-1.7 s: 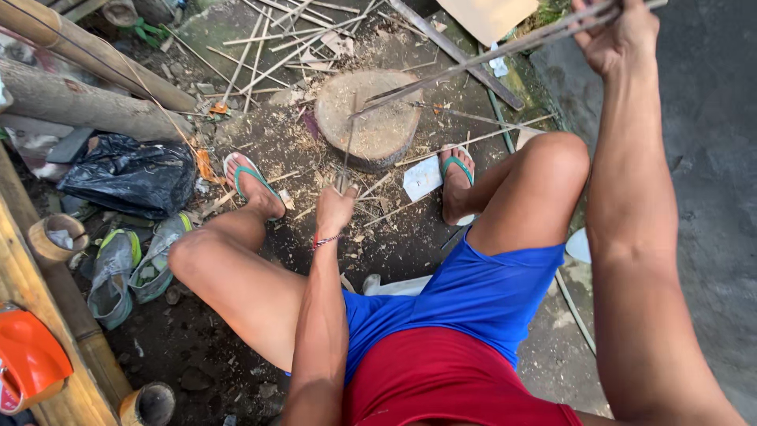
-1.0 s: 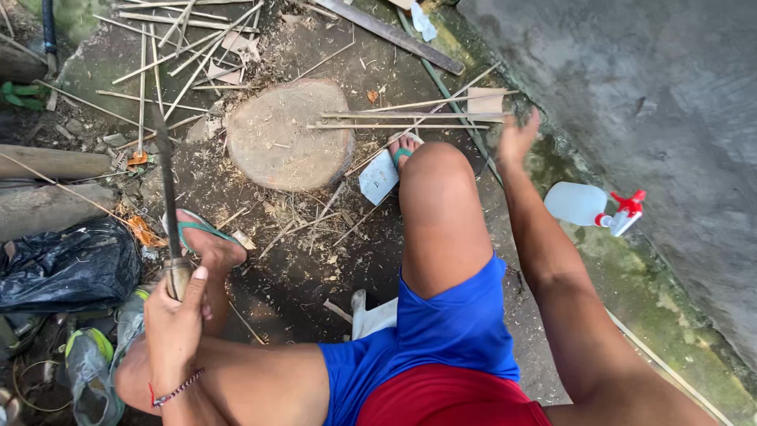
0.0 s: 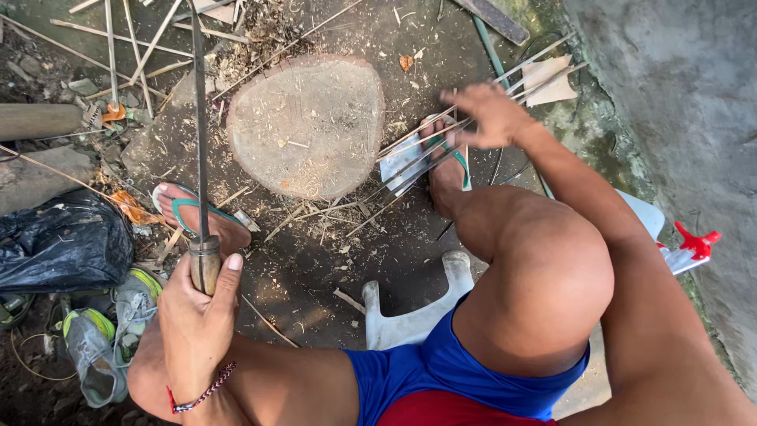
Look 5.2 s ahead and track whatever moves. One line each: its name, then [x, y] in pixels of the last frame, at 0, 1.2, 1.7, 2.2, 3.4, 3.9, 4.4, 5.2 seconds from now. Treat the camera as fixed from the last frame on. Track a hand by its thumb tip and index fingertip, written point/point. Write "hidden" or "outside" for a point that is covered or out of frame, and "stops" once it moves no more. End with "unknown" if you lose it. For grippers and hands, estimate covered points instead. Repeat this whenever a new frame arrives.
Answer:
machete with wooden handle: [201, 166] [161, 177] outside outside hidden outside outside outside
bunch of thin bamboo sticks: [479, 112] [426, 408] stops
dark bamboo slat: [491, 17] outside hidden outside outside outside outside outside
left hand: [236, 258]/[221, 275] [217, 251]/[204, 266] [177, 373]/[181, 363] outside outside outside outside outside
right hand: [462, 131]/[449, 93] outside unknown

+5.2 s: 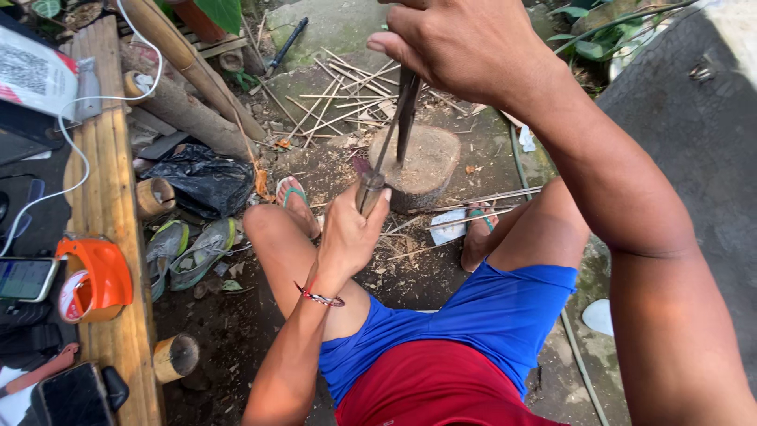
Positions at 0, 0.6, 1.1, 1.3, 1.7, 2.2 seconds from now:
machete with wooden handle: [386, 142] [416, 127] [388, 149] [378, 161] [378, 165] [392, 172]
dark bamboo slat: [408, 101] [430, 96] [421, 107] [410, 107] [405, 117] [417, 96]
left hand: [385, 192]/[373, 204] [413, 182]/[404, 186] [384, 213]/[367, 231] [374, 205]/[356, 216] [369, 213]/[354, 223] [387, 212]/[376, 215]
right hand: [380, 48]/[415, 37] [428, 30]/[443, 26] [412, 74]/[415, 54] [402, 72]/[395, 53] [389, 84]/[383, 65] [432, 63]/[403, 64]

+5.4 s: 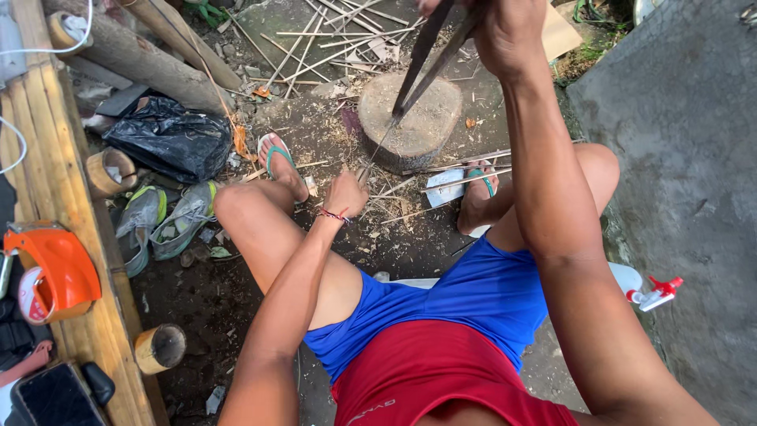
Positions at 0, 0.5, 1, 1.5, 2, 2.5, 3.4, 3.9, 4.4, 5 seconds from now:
machete with wooden handle: [378, 146] [384, 143] [365, 137] [334, 114] [391, 64] [437, 47] [424, 83] [392, 67] [382, 66] [384, 107]
dark bamboo slat: [432, 53] [479, 67] [508, 76] [509, 59] [436, 42] [440, 51] [445, 46] [415, 30] [398, 31] [396, 56]
narrow dark bamboo strip: hidden hidden [527, 95] [483, 93] stops
left hand: [368, 187]/[358, 186] [370, 191]/[354, 199] [345, 189]/[326, 195] [337, 168]/[324, 181] [400, 186]/[399, 180] [436, 165]/[421, 161] [435, 148]/[411, 151] [402, 141]/[390, 145] [387, 140]/[377, 157] [383, 168]/[374, 184]

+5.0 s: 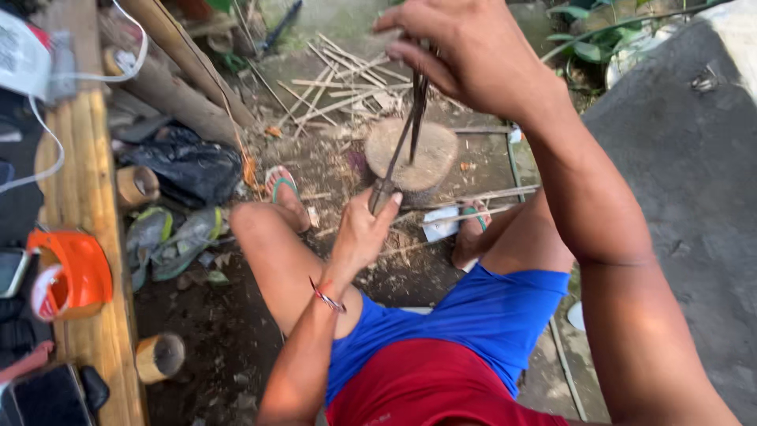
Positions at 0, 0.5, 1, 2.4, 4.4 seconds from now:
machete with wooden handle: [401, 142] [409, 164] [437, 165] [411, 176] [386, 158]
dark bamboo slat: [419, 101] [454, 104] [543, 109] [598, 126] [631, 146]
left hand: [397, 194]/[388, 208] [410, 208]/[399, 221] [423, 213]/[409, 228] [385, 209]/[373, 204] [359, 194]/[343, 191]
right hand: [396, 48]/[394, 28] [447, 45]/[432, 52] [546, 67]/[501, 82] [558, 101]/[485, 96] [684, 173]/[655, 148]

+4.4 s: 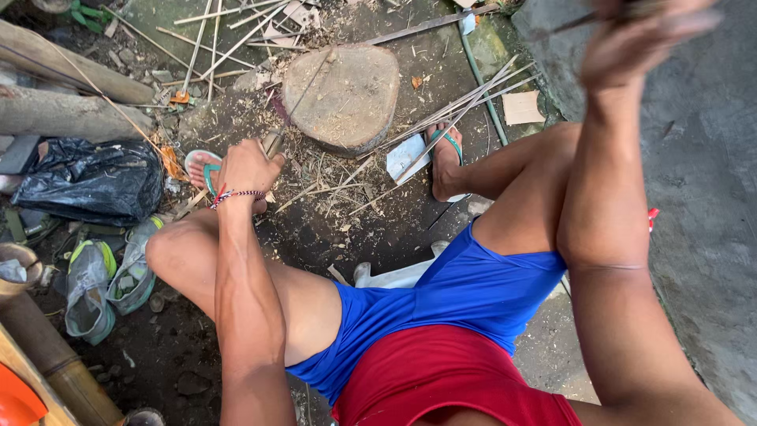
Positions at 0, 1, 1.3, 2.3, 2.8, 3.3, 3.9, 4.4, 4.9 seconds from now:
machete with wooden handle: [299, 101] [295, 108] [307, 113] [279, 72] [242, 95] [267, 135] [272, 94] [331, 97] [337, 94]
dark bamboo slat: [609, 14] [458, 99] [447, 91] stops
narrow dark bamboo strip: [420, 27] [420, 27] [402, 35] outside outside outside [324, 6] [327, 36] [342, 35]
left hand: [281, 159]/[262, 159] [275, 158]/[256, 161] [281, 156]/[262, 158] [279, 123]/[261, 124] [269, 137]/[260, 151] [319, 207]/[318, 215] [337, 189]/[336, 187] [358, 165]/[353, 176] [360, 157]/[356, 169]
right hand: [688, 32]/outside [432, 70]/[433, 60] [410, 62]/[405, 56] outside outside outside outside outside outside

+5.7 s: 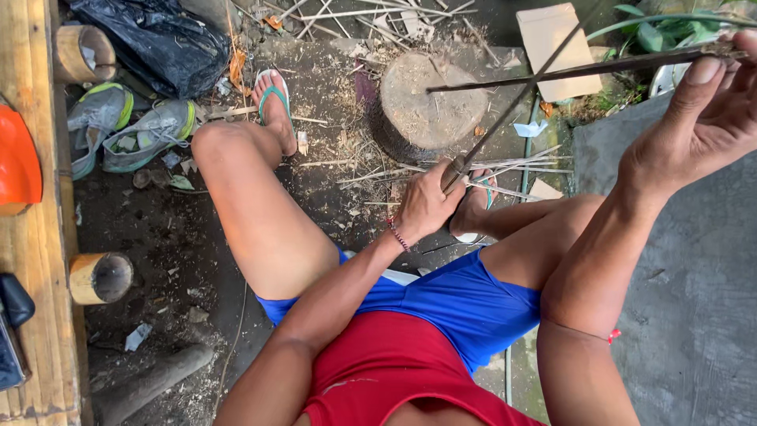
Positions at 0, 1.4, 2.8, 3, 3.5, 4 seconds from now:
machete with wooden handle: [509, 112] [458, 162] [456, 163] [498, 153] [448, 133] [445, 117]
narrow dark bamboo strip: [574, 72] [580, 92] [579, 96] [575, 100] [562, 103] [560, 103]
left hand: [453, 182]/[448, 178] [444, 190]/[440, 192] [442, 195]/[439, 189] [460, 194]/[458, 180] [432, 182]/[427, 176] [422, 181]/[418, 172]
right hand: [707, 64]/[738, 41] [742, 92]/[736, 68] outside/[737, 92] [731, 122]/[709, 111] [718, 128]/[698, 118] [712, 134]/[689, 127]

